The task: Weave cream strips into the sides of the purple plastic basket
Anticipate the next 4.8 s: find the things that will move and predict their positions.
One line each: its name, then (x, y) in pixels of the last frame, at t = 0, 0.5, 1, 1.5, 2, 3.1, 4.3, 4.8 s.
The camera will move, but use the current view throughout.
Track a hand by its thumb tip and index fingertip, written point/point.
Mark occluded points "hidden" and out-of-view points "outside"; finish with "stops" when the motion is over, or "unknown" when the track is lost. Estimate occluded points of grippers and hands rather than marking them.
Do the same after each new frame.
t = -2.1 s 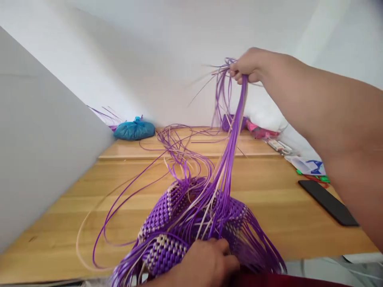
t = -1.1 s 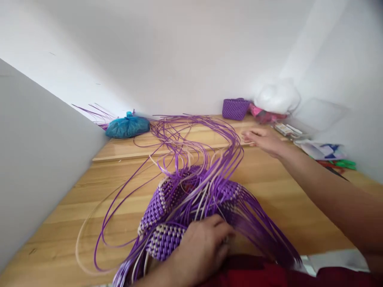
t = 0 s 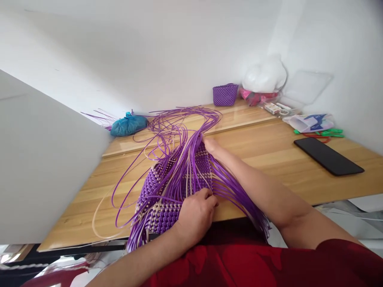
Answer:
half-woven purple and cream basket: (177, 191) (173, 188) (176, 192) (175, 193) (174, 197) (175, 194) (172, 196) (172, 198)
bunch of long purple strips: (197, 134) (208, 139) (213, 148) (192, 128) (204, 142) stops
long cream plastic strip: hidden hidden hidden hidden hidden (195, 185) (207, 195) (214, 203)
left hand: (212, 204)/(215, 205) (206, 200)/(210, 199) (209, 211)/(210, 210) (212, 214)/(215, 215) (207, 214)/(202, 206) (205, 207)/(203, 204) (206, 207)/(205, 208) (205, 207)/(203, 209)
right hand: (197, 133)/(195, 143) (201, 140)/(196, 143) (211, 147)/(210, 158) (185, 133)/(189, 136) (217, 174)/(224, 186) (209, 192)/(200, 194) (219, 192)/(214, 194) (209, 204)/(216, 209)

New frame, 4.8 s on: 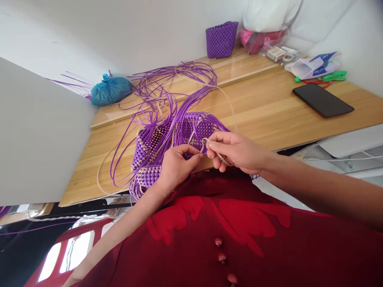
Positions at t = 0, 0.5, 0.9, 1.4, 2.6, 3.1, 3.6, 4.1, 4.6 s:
half-woven purple and cream basket: (169, 150) (169, 148) (170, 148) (170, 149) (166, 148) (167, 146) (167, 141) (165, 139) (162, 143)
long cream plastic strip: (209, 148) (203, 151) (204, 155) (201, 157) (203, 162) (197, 159) (188, 162) (184, 163) (186, 161)
left hand: (202, 154)/(200, 157) (201, 153)/(198, 156) (202, 154)/(198, 156) (203, 158)/(199, 156) (196, 153)/(194, 154) (194, 155)/(192, 156) (185, 156)/(181, 156) (178, 156)/(174, 156) (184, 161)/(182, 160)
right hand: (205, 147)/(211, 152) (212, 155)/(201, 142) (204, 155)/(195, 143) (203, 170)/(190, 146) (255, 193)/(258, 197) (204, 163)/(197, 167) (197, 145)/(185, 146) (187, 145)/(184, 152) (191, 155)/(193, 157)

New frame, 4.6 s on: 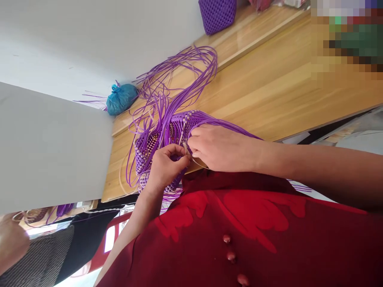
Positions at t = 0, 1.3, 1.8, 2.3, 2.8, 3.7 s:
half-woven purple and cream basket: (165, 143) (163, 157) (163, 157) (164, 157) (164, 157) (159, 160)
long cream plastic strip: (191, 158) (194, 162) (195, 159) (196, 164) (197, 165) (193, 164)
left hand: (190, 158)/(188, 157) (193, 164)/(191, 165) (193, 164)/(193, 159) (195, 163)/(193, 162) (196, 162)/(195, 161) (195, 159)/(191, 162)
right hand: (195, 151)/(197, 154) (186, 148)/(191, 151) (195, 148)/(199, 154) (211, 154)/(209, 155) (204, 160)/(208, 167) (199, 170)/(204, 172)

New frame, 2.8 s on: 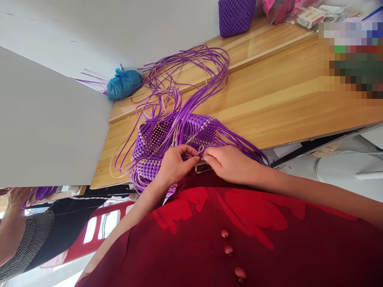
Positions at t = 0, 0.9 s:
right hand: (207, 156)/(210, 163) (200, 165)/(205, 167)

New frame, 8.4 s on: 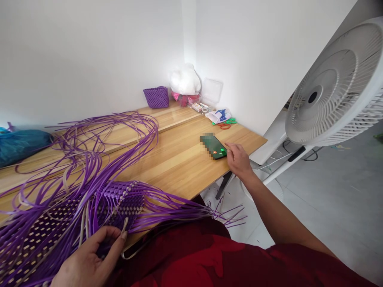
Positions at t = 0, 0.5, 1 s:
right hand: (228, 149)/(224, 143) (221, 153)/(221, 149) (221, 153)/(223, 146)

